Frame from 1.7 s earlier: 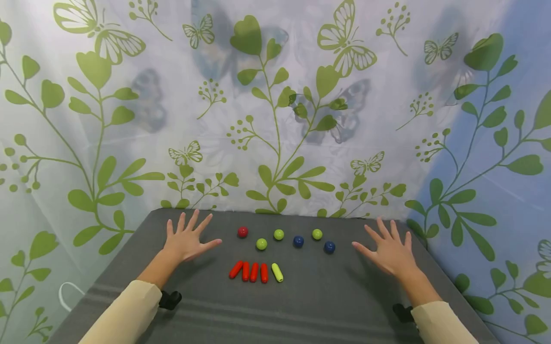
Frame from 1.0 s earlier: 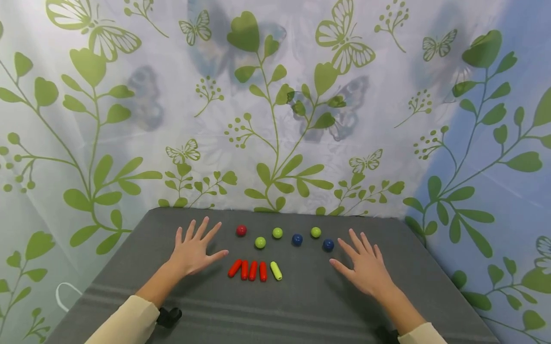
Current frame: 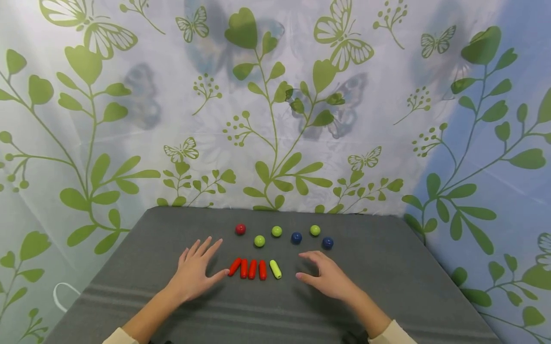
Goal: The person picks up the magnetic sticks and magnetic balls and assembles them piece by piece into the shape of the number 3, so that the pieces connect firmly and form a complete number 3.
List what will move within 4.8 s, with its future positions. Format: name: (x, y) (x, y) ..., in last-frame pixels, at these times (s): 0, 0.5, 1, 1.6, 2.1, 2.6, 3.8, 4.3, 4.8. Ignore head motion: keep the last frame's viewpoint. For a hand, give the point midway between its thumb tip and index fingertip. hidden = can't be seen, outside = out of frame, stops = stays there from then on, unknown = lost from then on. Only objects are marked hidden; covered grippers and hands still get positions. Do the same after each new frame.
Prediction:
yellow-green magnetic stick: (275, 269) (275, 269) (275, 269) (275, 269) (280, 274) (284, 286) (275, 308) (277, 312) (287, 318)
left hand: (228, 256) (237, 275) (244, 292) (249, 298) (252, 296) (261, 294) (274, 310) (278, 315) (288, 323)
right hand: (301, 266) (285, 274) (281, 276) (283, 276) (288, 279) (294, 291) (285, 313) (300, 287) (327, 246)

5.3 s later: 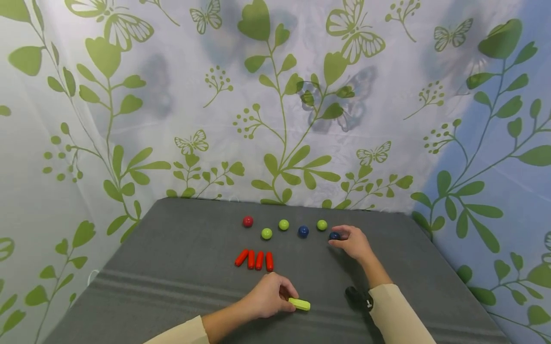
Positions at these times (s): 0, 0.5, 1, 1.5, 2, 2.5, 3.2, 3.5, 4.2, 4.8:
yellow-green magnetic stick: (300, 304) (302, 296) (303, 294) (303, 297) (305, 296) (309, 297) stops
blue magnetic ball: (334, 238) (334, 235) (332, 244) (331, 262) (330, 282) (328, 297) stops
left hand: (299, 308) (302, 302) (304, 300) (303, 303) (305, 302) (309, 303) (307, 300) (289, 257) (255, 216) (253, 222)
right hand: (335, 237) (337, 235) (335, 244) (333, 265) (333, 284) (333, 300) (331, 304) stops

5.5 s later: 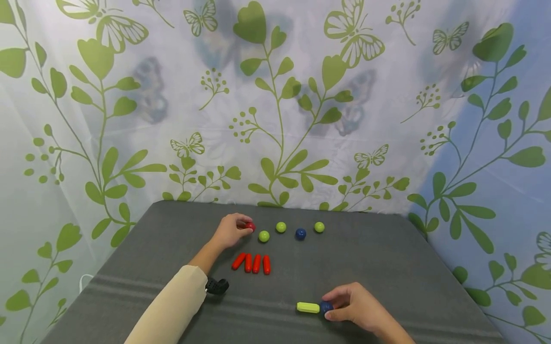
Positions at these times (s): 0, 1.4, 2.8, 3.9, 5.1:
red magnetic ball: (250, 227) (273, 283) (286, 300) stops
left hand: (255, 228) (280, 284) (293, 304) (305, 306) (306, 307)
right hand: (329, 312) (326, 308) (324, 306) (303, 271) (273, 257)

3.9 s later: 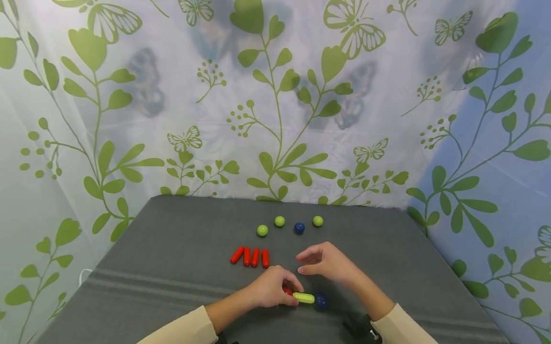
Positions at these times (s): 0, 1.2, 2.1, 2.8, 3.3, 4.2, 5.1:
red magnetic stick: (265, 258) (265, 258) (266, 258) (269, 257) (284, 251) (306, 258) (319, 278)
right hand: (302, 266) (272, 252) (267, 256) (271, 254) (285, 248) (308, 255) (320, 273)

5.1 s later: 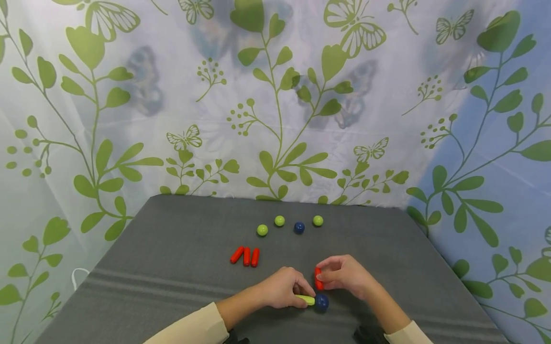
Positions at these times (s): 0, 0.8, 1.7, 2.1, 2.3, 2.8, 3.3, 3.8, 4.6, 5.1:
green magnetic ball: (318, 221) (318, 221) (318, 221) (318, 221) (318, 221) (318, 221) (318, 221) (318, 222) (320, 225) (320, 236)
left hand: (315, 304) (315, 304) (324, 304) stops
right hand: (320, 273) (321, 278) (323, 276) (325, 257) (327, 244) (328, 226) (323, 221) (322, 221) (325, 225) (324, 236)

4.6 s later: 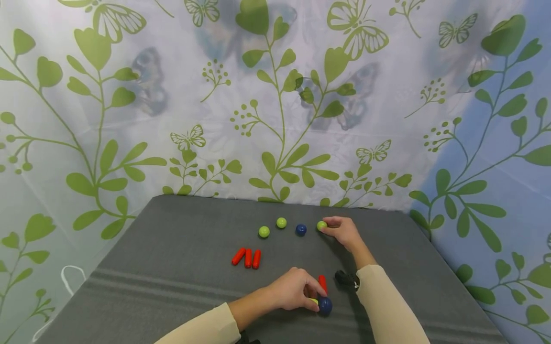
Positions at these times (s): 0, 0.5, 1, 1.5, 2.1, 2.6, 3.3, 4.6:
green magnetic ball: (321, 226) (322, 236) (320, 250) (320, 265) stops
left hand: (326, 306) (327, 306) (326, 306) (326, 306) (326, 306) (326, 305) (282, 264) (247, 255)
right hand: (326, 226) (325, 237) (323, 250) (325, 265) (325, 269) (325, 269) (328, 280) (324, 285)

